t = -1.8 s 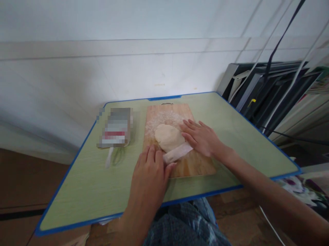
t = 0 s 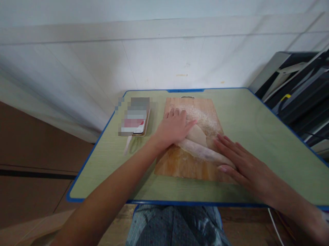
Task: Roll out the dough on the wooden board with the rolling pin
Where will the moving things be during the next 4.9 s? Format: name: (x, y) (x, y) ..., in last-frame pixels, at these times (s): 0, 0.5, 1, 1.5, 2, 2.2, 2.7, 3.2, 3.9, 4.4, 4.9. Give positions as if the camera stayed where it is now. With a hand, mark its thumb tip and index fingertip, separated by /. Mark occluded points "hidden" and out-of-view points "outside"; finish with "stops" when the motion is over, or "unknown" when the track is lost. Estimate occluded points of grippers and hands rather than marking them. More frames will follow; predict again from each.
pale wooden rolling pin: (199, 151) (199, 153) (198, 156) (199, 167) (188, 139) (187, 137) (188, 135) (188, 135) (190, 145) (190, 142) (190, 140)
left hand: (196, 122)/(185, 118) (194, 125)/(184, 116) (194, 131)/(184, 120) (189, 151)/(182, 132) (181, 144)/(173, 130) (180, 143)/(172, 130) (180, 139)/(169, 126) (179, 136)/(167, 123) (188, 149)/(175, 132) (186, 145)/(176, 128) (186, 145)/(182, 124)
right hand: (219, 170)/(213, 144) (221, 167)/(213, 143) (220, 168)/(211, 144) (221, 181)/(212, 165) (195, 129)/(184, 113) (184, 117)/(181, 108) (185, 117)/(183, 107) (186, 118)/(182, 109) (195, 129)/(190, 116) (194, 128)/(190, 116) (193, 125)/(189, 114)

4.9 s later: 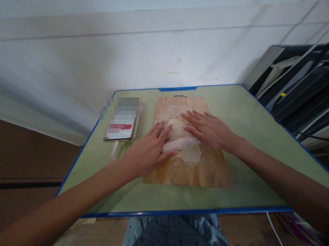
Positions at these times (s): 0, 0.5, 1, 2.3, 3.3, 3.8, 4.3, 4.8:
pale wooden rolling pin: (181, 144) (182, 144) (182, 143) (183, 149) stops
left hand: (176, 150)/(173, 127) (176, 148)/(173, 126) (173, 142)/(170, 124) (181, 160)/(175, 131) (182, 148)/(175, 130) (186, 155)/(176, 130) (188, 155)/(179, 133) (186, 152)/(176, 128)
right hand: (184, 129)/(180, 115) (184, 130)/(181, 116) (182, 128)/(180, 114) (185, 136)/(182, 118) (188, 137)/(185, 119) stops

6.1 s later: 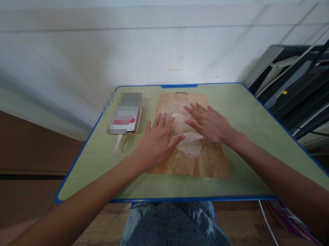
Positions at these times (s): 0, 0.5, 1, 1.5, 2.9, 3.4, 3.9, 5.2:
pale wooden rolling pin: (188, 138) (187, 138) (187, 138) (187, 138) (186, 137) (187, 140) (187, 140) (185, 132)
left hand: (184, 135)/(176, 119) (186, 139)/(178, 125) (187, 140)/(177, 122) (185, 137)/(177, 126) (181, 126)/(172, 115) (184, 133)/(174, 116) (184, 137)/(174, 122) (176, 119)/(169, 103)
right hand: (185, 122)/(185, 107) (185, 123)/(184, 108) (185, 122)/(184, 107) (185, 120)/(184, 106) (187, 126)/(183, 112) (190, 127)/(185, 114) (188, 127)/(183, 114) (187, 119)/(186, 108)

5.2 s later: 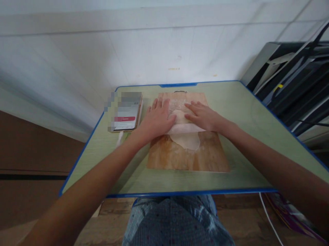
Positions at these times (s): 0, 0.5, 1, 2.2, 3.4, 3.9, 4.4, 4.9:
pale wooden rolling pin: (184, 128) (184, 131) (185, 136) (186, 140) (185, 136) (185, 135) (186, 135) (188, 143)
left hand: (175, 116)/(168, 100) (170, 121)/(168, 106) (172, 124)/(173, 108) (175, 129)/(176, 112) (178, 121)/(172, 106) (179, 122)/(172, 108) (181, 125)/(172, 110) (182, 140)/(175, 119)
right hand: (186, 115)/(184, 105) (186, 120)/(183, 109) (190, 126)/(183, 114) (189, 132)/(182, 119) (186, 129)/(183, 114) (188, 127)/(184, 113) (190, 123)/(185, 112) (195, 144)/(195, 129)

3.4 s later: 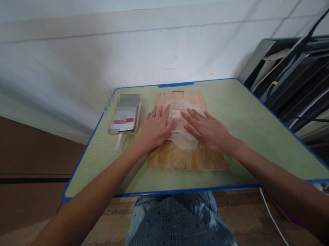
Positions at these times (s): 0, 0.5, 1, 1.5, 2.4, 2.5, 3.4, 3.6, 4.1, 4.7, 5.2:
pale wooden rolling pin: (183, 136) (183, 135) (184, 135) (186, 143) (182, 133) (181, 131) (183, 136) (180, 134) stops
left hand: (176, 121)/(169, 107) (177, 122)/(170, 109) (179, 126)/(170, 111) (180, 140)/(173, 120) (172, 148)/(172, 136) (171, 145)/(169, 130) (183, 153)/(176, 130) (180, 152)/(172, 129) (178, 151)/(170, 127) (177, 150)/(170, 128) (179, 151)/(172, 129)
right hand: (184, 129)/(181, 115) (185, 127)/(182, 114) (187, 124)/(182, 112) (193, 144)/(192, 129) (183, 111)/(179, 103) (177, 107)/(175, 101) (181, 111)/(177, 103) (172, 109)/(170, 101) (168, 109)/(168, 99) (172, 108)/(171, 99) (172, 107)/(172, 98)

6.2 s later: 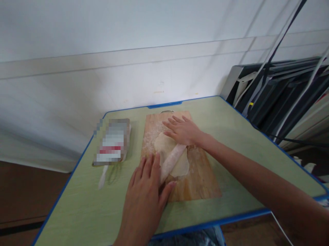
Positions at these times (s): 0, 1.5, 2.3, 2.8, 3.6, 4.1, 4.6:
pale wooden rolling pin: (172, 160) (174, 162) (175, 159) (174, 160) (176, 163) (177, 165) (178, 167)
left hand: (170, 179)/(160, 155) (171, 182)/(165, 158) (172, 179)/(164, 155) (170, 178)/(162, 155) (170, 172)/(160, 150) (170, 175)/(160, 151) (171, 180)/(162, 155)
right hand: (165, 133)/(163, 123) (172, 138)/(168, 128) (166, 134)/(164, 124) (170, 136)/(167, 126) (182, 140)/(175, 132) (184, 142)/(177, 134) (187, 145)/(180, 136)

